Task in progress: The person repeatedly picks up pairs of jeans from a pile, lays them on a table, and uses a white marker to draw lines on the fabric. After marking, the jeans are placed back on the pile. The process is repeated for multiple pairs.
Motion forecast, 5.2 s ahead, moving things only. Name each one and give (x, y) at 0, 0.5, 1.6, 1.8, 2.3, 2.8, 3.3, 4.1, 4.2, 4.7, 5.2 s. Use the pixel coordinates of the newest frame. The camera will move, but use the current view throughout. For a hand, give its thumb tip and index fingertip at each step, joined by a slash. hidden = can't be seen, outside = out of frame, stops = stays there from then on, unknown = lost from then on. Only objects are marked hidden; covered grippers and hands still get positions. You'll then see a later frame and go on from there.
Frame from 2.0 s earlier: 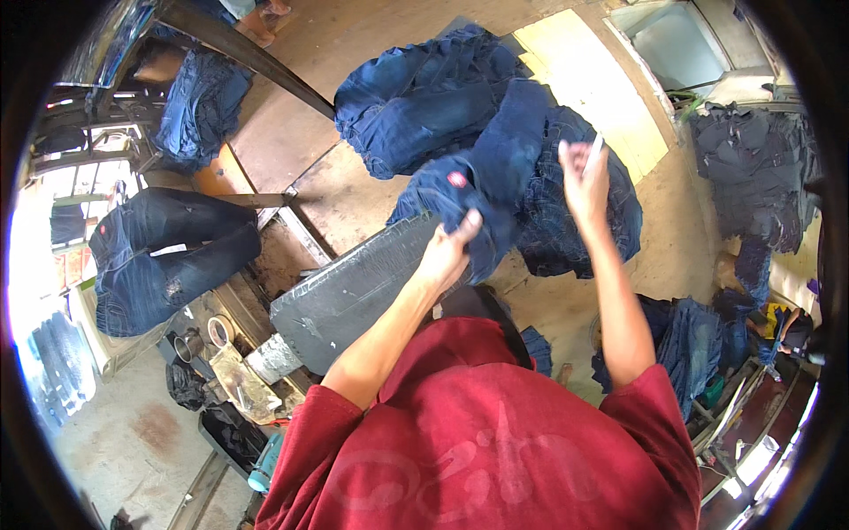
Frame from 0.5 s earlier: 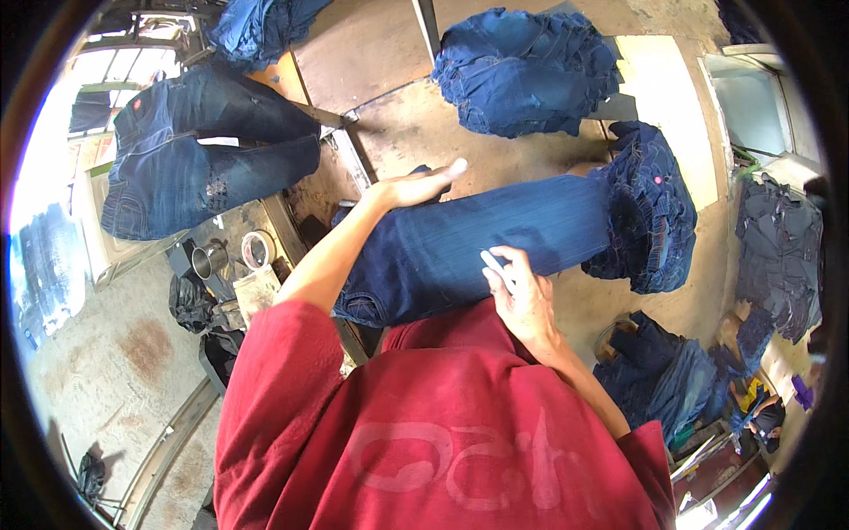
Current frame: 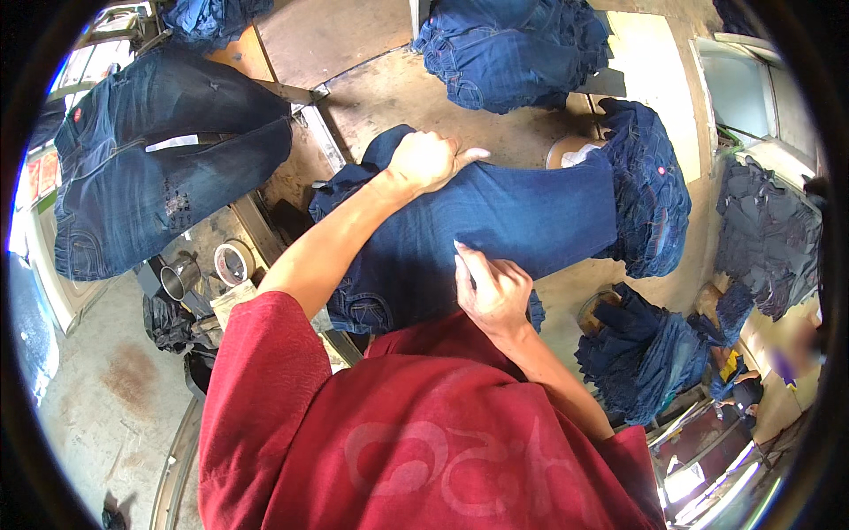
white marker: (462, 252) (463, 267) (459, 242) (459, 241) (465, 246) (470, 259) (475, 266) (519, 253) (495, 255) (507, 250) (510, 258)
left hand: (481, 157)/(444, 160) (473, 141)/(449, 152) (475, 141)/(453, 153) (474, 142)/(452, 154) (474, 143)/(452, 155) (474, 142)/(452, 154) (474, 142)/(452, 155) (458, 192)/(433, 182) (448, 249)/(432, 241) (460, 278)/(449, 264) (463, 276)/(466, 278)
right hand: (464, 257)/(462, 249) (464, 277)/(462, 262) (460, 249)/(461, 248) (461, 253)/(464, 261) (468, 259)/(469, 262) (474, 267)/(477, 274) (476, 270)/(475, 267) (497, 250)/(513, 237) (482, 250)/(497, 240) (503, 251)/(506, 243) (500, 257)/(505, 249)

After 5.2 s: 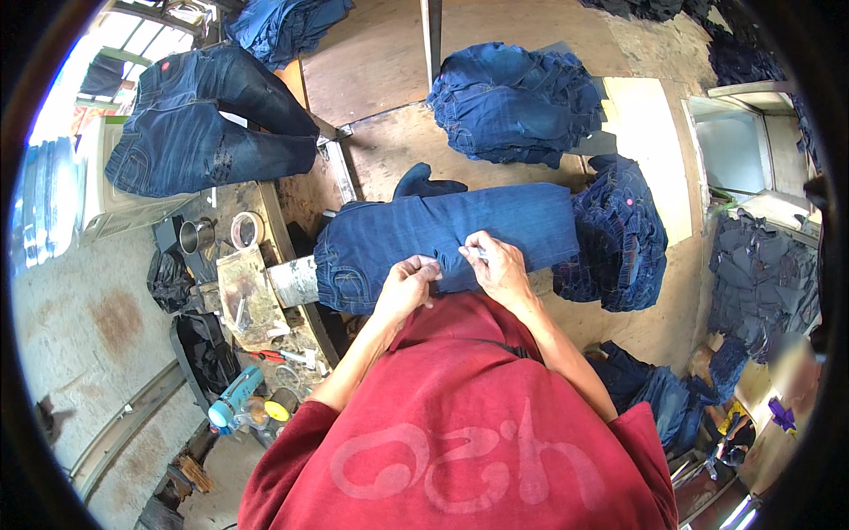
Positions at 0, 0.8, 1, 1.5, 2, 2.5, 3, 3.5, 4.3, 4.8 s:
white marker: (475, 252) (468, 267) (474, 266) (477, 265) (479, 265) (485, 262) (463, 275) (455, 278) (607, 217) (612, 201)
left hand: (434, 266)/(437, 269) (426, 268)/(428, 270) (424, 265)/(432, 269) (439, 273)/(440, 279) (442, 275)/(443, 282) (444, 273)/(446, 278) (425, 303)/(439, 254) (421, 308)/(439, 255) (357, 246)/(317, 246) (395, 223)/(352, 208)
right hand: (466, 250)/(470, 244) (450, 268)/(450, 274) (453, 265)/(462, 276) (461, 265)/(472, 273) (463, 266)/(473, 272) (468, 264)/(480, 272) (466, 290)/(473, 288) (452, 299)/(461, 294) (594, 201)/(595, 222) (602, 189)/(600, 202)

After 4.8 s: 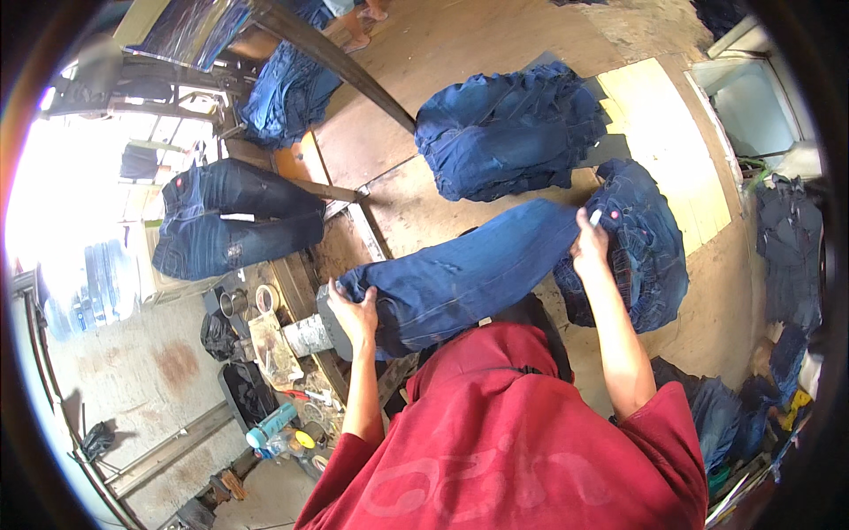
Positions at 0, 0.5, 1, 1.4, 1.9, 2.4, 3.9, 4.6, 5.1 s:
blue jeans: (454, 276) (626, 134) (493, 139) stops
blue jeans with red patch: (634, 244) (634, 244) (634, 244) (626, 248) (622, 243) (545, 270) (488, 270) (435, 287) (428, 286)
white marker: (594, 219) (628, 227) (656, 234) (662, 264) (620, 281) (468, 320) (630, 240) (466, 273) (460, 257)
left hand: (372, 285)/(337, 276) (499, 103)/(518, 107) (375, 149)/(379, 151) (504, 217)/(504, 212) (609, 246)/(612, 258) (420, 260)/(427, 249) (367, 282)/(356, 273) (537, 310)/(531, 290) (498, 298)/(477, 257)

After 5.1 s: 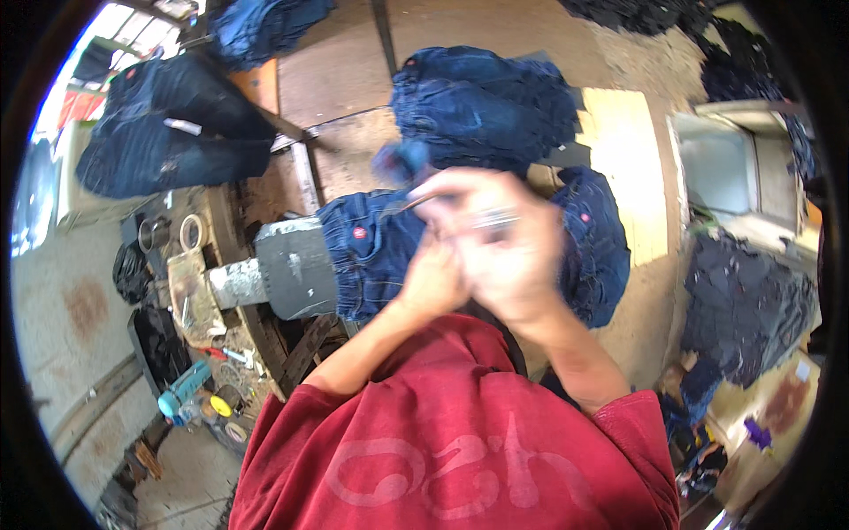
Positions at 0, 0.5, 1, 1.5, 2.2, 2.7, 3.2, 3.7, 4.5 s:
white marker: (494, 220) (582, 250) (432, 242) (435, 255) (439, 253) (438, 242) (441, 246) (443, 239) (476, 235)
left hand: (473, 272)/(464, 224) (377, 242)/(341, 193) (477, 206)/(444, 193) (472, 178)/(468, 161) stops
right hand: (442, 214)/(453, 215) (573, 254)/(583, 247) (433, 254)/(434, 241) (432, 269)/(433, 252) (438, 252)/(437, 243) (440, 248)/(439, 245) (442, 249)/(442, 241) (442, 239)/(443, 239) (470, 232)/(471, 231)

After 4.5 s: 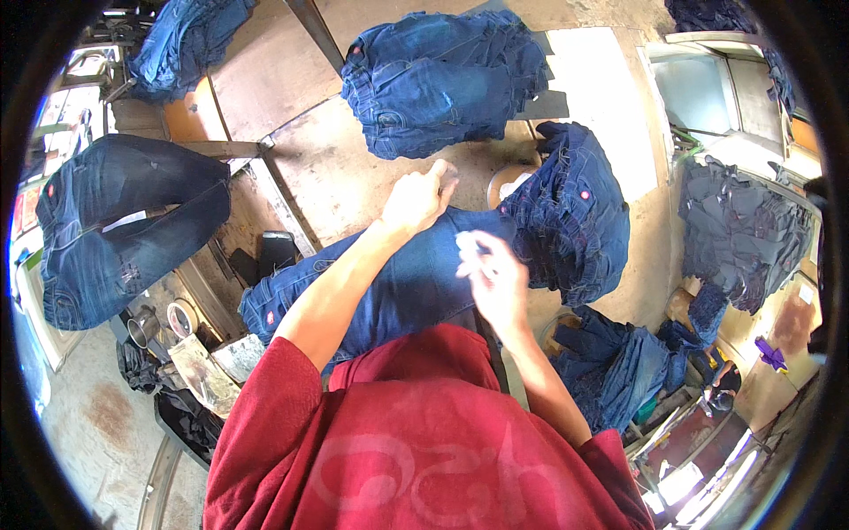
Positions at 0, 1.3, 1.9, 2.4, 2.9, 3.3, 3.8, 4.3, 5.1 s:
blue jeans with red patch: (402, 281) (381, 285) (383, 280) (381, 279) (382, 274) stops
white marker: (478, 254) (348, 295) (355, 293) (358, 302) (358, 291) (360, 290) (374, 299) stops
left hand: (458, 184)/(449, 169) (353, 266)/(346, 259) (356, 265)/(355, 259) (356, 267)/(355, 258) (357, 264)/(356, 257) (358, 263)/(358, 256) (357, 261)/(355, 258) (358, 256)/(358, 252) (360, 254)/(356, 253)
right hand: (471, 253)/(471, 250) (348, 295)/(344, 284) (356, 297)/(355, 292) (355, 297)/(355, 295) (358, 292)/(357, 291) (359, 291)/(358, 287) (368, 299)/(366, 294) stops

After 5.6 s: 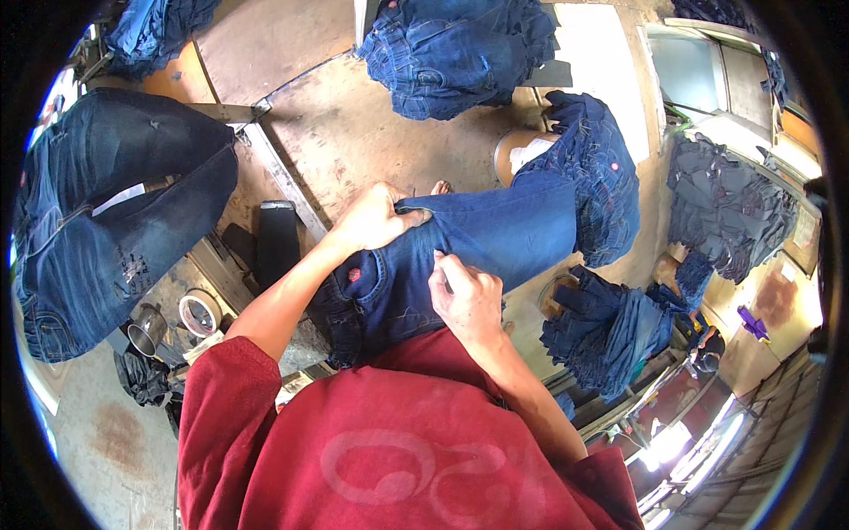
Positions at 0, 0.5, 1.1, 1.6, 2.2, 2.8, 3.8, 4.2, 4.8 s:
blue jeans with red patch: (452, 241) (452, 240) (453, 241) (435, 249) (458, 249) (460, 261) (456, 262) (453, 262) (448, 259)
white marker: (443, 268) (447, 267) (449, 264) (487, 265) (511, 291) (494, 307) (438, 342) (473, 316) (466, 310)
left hand: (420, 219)/(412, 218) (418, 219)/(413, 217) (416, 218)/(412, 214) (354, 316)/(298, 301) (391, 301)/(382, 283) (402, 332)/(409, 303) (390, 339)/(392, 322) (394, 335)/(392, 307) (390, 339)/(388, 307)
right hand: (441, 268)/(441, 263) (442, 266)/(443, 260) (443, 263)/(445, 267) (487, 278)/(487, 265) (516, 299)/(512, 290) (501, 315)/(496, 306) (445, 341)/(452, 340) (466, 323)/(475, 327) (466, 312)/(480, 317)

